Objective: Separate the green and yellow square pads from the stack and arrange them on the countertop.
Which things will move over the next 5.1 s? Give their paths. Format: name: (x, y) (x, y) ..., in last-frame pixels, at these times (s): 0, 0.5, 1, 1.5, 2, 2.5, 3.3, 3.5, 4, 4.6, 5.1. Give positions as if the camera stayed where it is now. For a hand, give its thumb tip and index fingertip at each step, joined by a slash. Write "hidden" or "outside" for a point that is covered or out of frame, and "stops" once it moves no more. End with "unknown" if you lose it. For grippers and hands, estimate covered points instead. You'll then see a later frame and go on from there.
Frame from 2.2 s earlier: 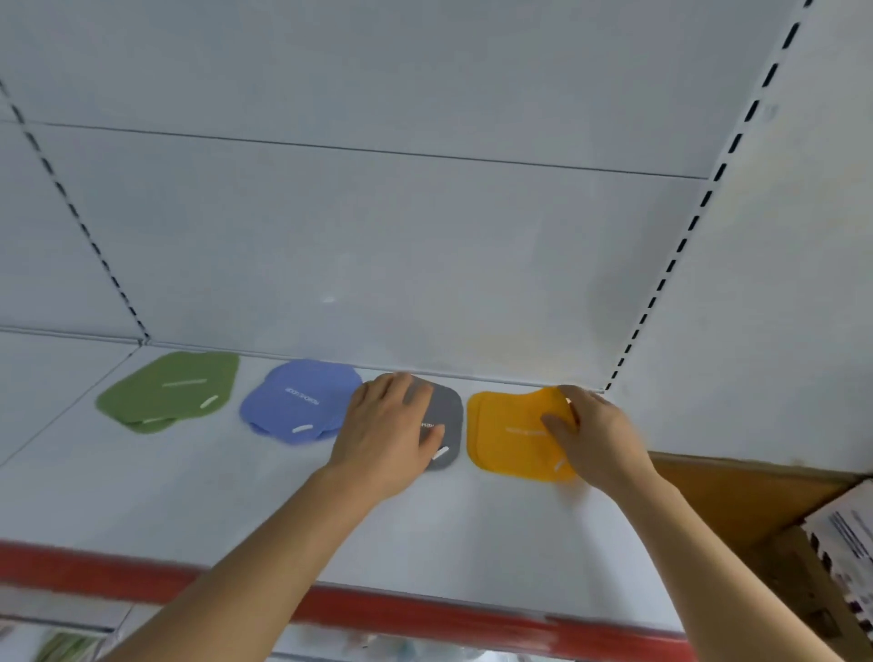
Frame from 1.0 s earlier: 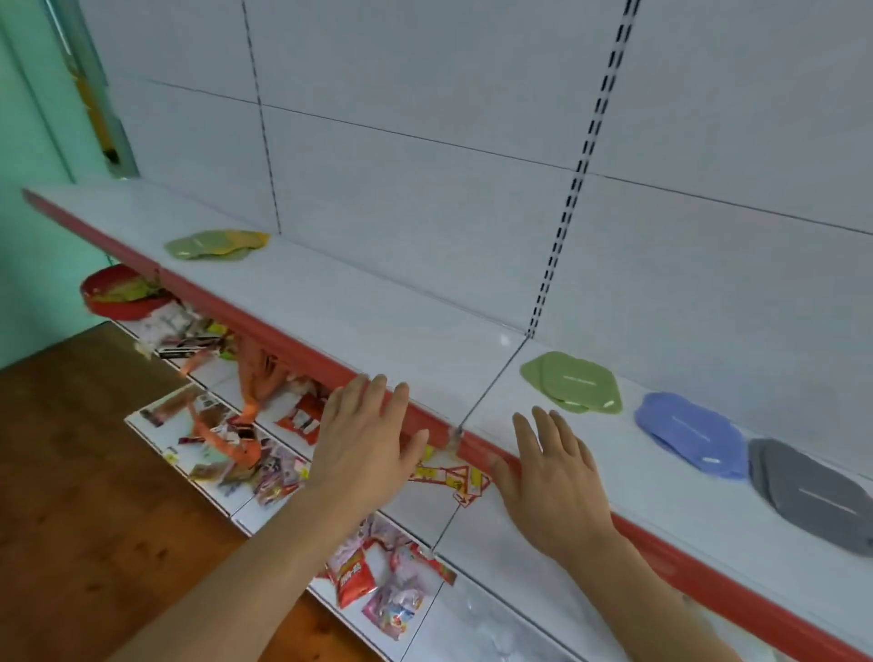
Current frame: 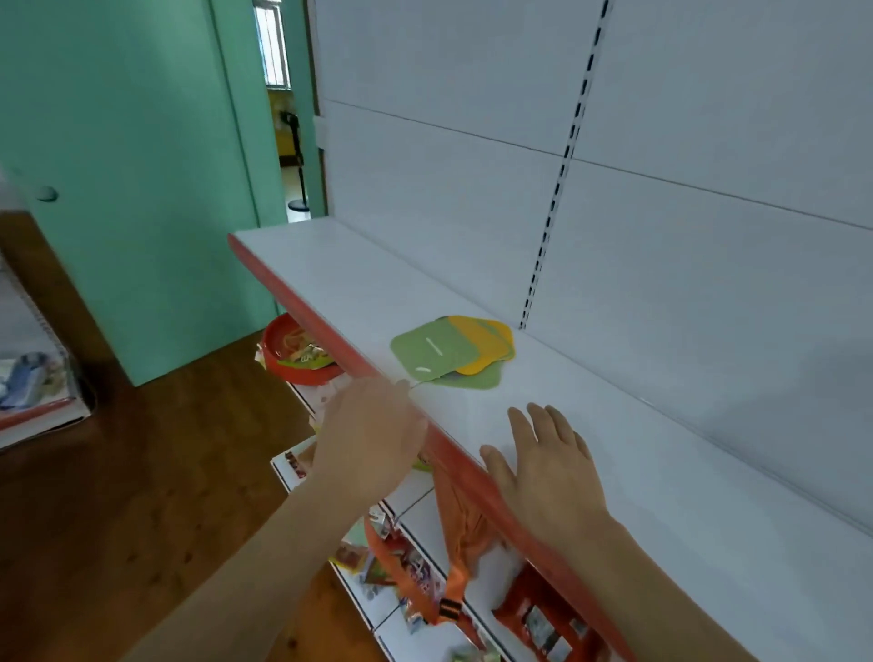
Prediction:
green square pad: (432, 349) (432, 349) (439, 358) (436, 344) (445, 340) (447, 344) (449, 329) (448, 332) (446, 328) (483, 309) (606, 418)
yellow square pad: (480, 344) (480, 344) (484, 338) (481, 322) (497, 338) (491, 342) (492, 292) (468, 341) (494, 369) (524, 350) (698, 536)
left hand: (423, 422)/(405, 389) (434, 353)/(421, 323) (444, 351)/(437, 329) (432, 325)/(429, 318) (446, 314)/(441, 311) (450, 322)/(457, 322) (440, 309)/(441, 307) (440, 315)/(442, 310) (429, 321)/(447, 309) (484, 308)/(499, 291) (607, 404)/(627, 374)
right hand: (490, 451)/(515, 417) (477, 367)/(504, 361) (493, 359)/(507, 345) (495, 345)/(498, 343) (510, 365)/(522, 342) (498, 329)/(520, 314) (499, 314)/(502, 311) (483, 346)/(489, 363) (514, 364)/(528, 353) (578, 370)/(573, 365) (775, 626)/(798, 597)

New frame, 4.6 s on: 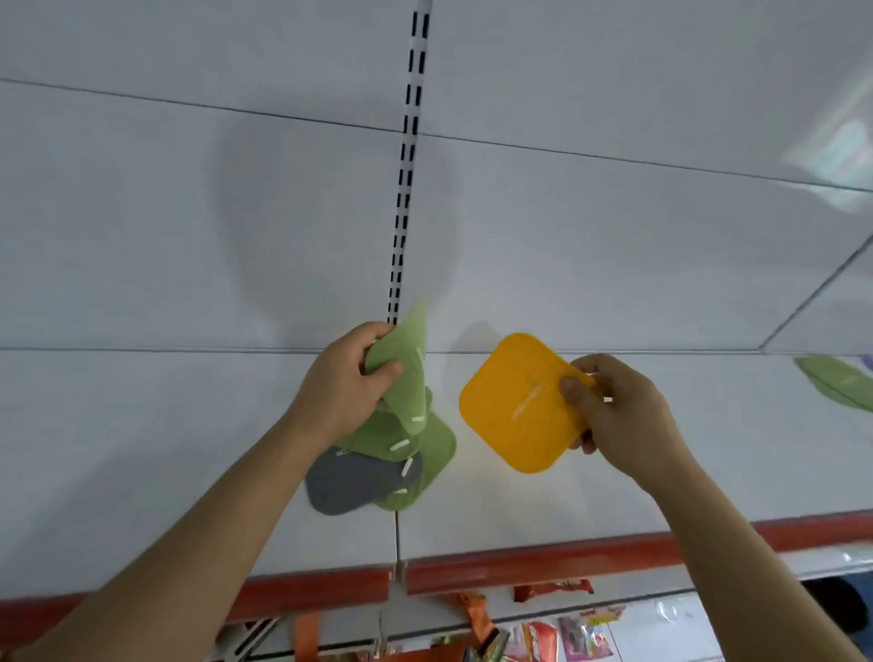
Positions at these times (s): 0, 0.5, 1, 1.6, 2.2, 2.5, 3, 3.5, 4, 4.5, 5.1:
green square pad: (401, 371) (626, 413) outside (867, 389) stops
yellow square pad: (527, 401) (761, 462) outside outside outside outside outside outside outside stops
left hand: (401, 370)/(404, 338) (618, 400)/(617, 364) outside (860, 370)/(864, 357) outside outside outside outside outside outside (756, 560)/(694, 534)
right hand: (572, 383)/(569, 383) (823, 481)/(826, 456) outside outside outside outside outside outside outside outside (773, 512)/(711, 464)

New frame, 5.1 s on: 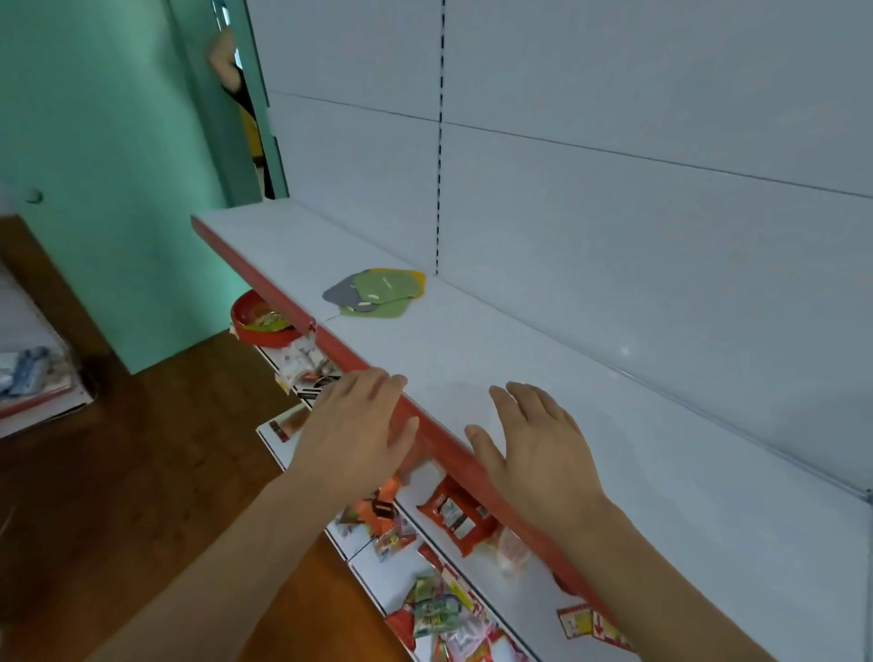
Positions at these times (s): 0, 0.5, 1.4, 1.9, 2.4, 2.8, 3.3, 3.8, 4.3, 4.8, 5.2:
green square pad: (386, 285) (386, 285) (393, 296) (374, 258) (354, 260) (350, 257) (382, 234) (452, 331) (635, 547) outside outside
yellow square pad: (417, 280) (417, 280) (417, 280) (417, 280) (400, 294) (399, 280) (391, 264) (413, 375) outside outside outside
left hand: (415, 418)/(402, 382) (345, 328)/(347, 315) (385, 296)/(376, 284) (370, 251)/(371, 247) (340, 258)/(355, 245) (334, 260)/(353, 246) (366, 235)/(379, 218) (439, 320)/(453, 311) (619, 501)/(642, 506) outside outside
right hand: (476, 430)/(497, 403) (382, 341)/(413, 331) (394, 291)/(421, 289) (393, 308)/(417, 305) (388, 297)/(432, 305) (406, 287)/(423, 274) (423, 262)/(416, 250) (456, 418)/(457, 401) outside outside outside

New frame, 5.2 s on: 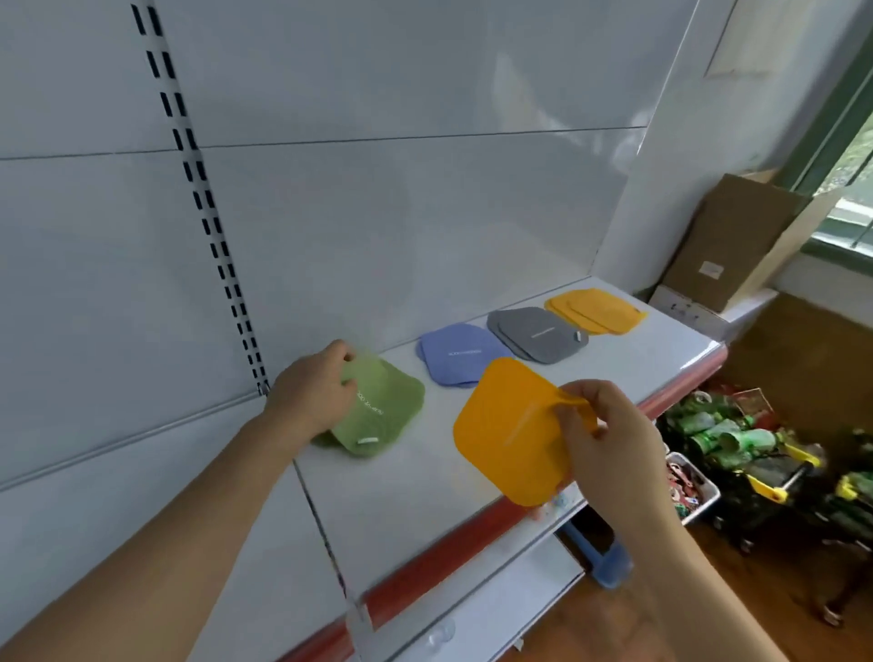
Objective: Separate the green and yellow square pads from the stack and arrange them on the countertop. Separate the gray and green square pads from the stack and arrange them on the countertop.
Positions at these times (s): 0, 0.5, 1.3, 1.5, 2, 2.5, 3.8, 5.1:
yellow square pad: (521, 430) (613, 387) (611, 300) (596, 314) (598, 308) stops
left hand: (353, 384)/(348, 363) (500, 370)/(467, 354) (581, 299)/(560, 277) (570, 299)/(548, 278) (601, 330)/(556, 320) (549, 437)/(483, 419) unknown
right hand: (571, 410)/(561, 397) (643, 362)/(637, 351) (642, 292)/(643, 278) (624, 298)/(614, 286) (621, 317)/(613, 302) (584, 405)/(549, 372) outside outside

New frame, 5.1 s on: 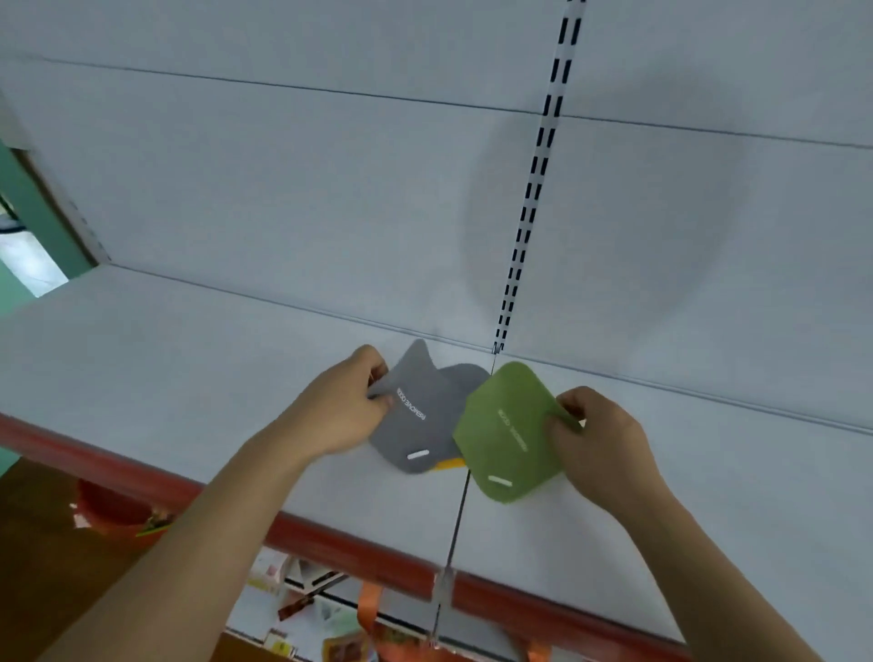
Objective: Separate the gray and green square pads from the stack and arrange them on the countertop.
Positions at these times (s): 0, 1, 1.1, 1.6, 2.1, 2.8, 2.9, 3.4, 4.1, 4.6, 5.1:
gray square pad: (412, 410) (429, 351) (462, 363) (800, 583) outside outside outside outside outside stops
green square pad: (511, 431) (580, 413) (612, 429) outside hidden hidden hidden outside outside outside outside
left hand: (384, 398)/(379, 390) (414, 324)/(427, 316) (450, 335)/(466, 321) (795, 537)/outside outside outside outside outside outside outside outside
right hand: (558, 423)/(552, 422) (620, 440)/(622, 423) (656, 458)/(651, 434) outside unknown

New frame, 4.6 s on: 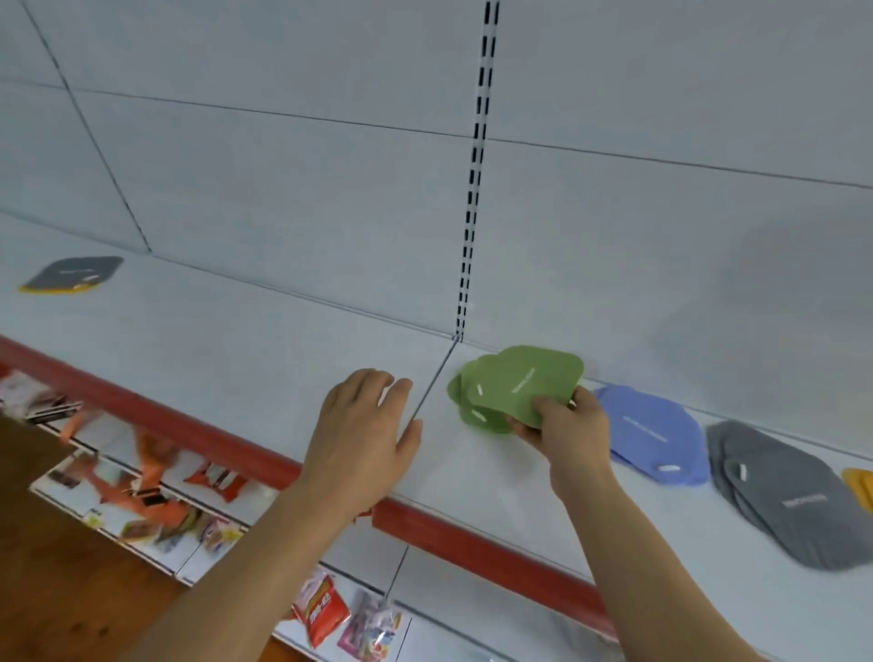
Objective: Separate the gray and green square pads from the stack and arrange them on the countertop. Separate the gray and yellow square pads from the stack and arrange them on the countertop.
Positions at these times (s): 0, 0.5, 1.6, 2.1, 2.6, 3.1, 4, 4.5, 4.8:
green square pad: (527, 382) (517, 391) hidden hidden hidden hidden (507, 391) stops
gray square pad: (74, 272) (74, 272) (74, 272) (74, 272) (65, 259) (25, 249) (37, 255) (92, 392) (237, 461)
yellow square pad: (57, 289) (57, 289) (57, 289) (57, 289) (57, 289) (66, 277) outside outside (57, 641)
left hand: (412, 424)/(401, 391) (332, 412)/(335, 384) (13, 292)/(24, 284) (67, 275)/(80, 254) (82, 255)/(71, 251) (26, 251)/(42, 242) (52, 249)/(59, 237) (117, 366)/(120, 348) (252, 435)/(256, 411)
right hand: (544, 415)/(541, 396) (445, 409)/(472, 386) (51, 289)/(99, 283) (68, 280)/(110, 264) (98, 262)/(102, 262) (78, 292)/(122, 295) outside outside outside

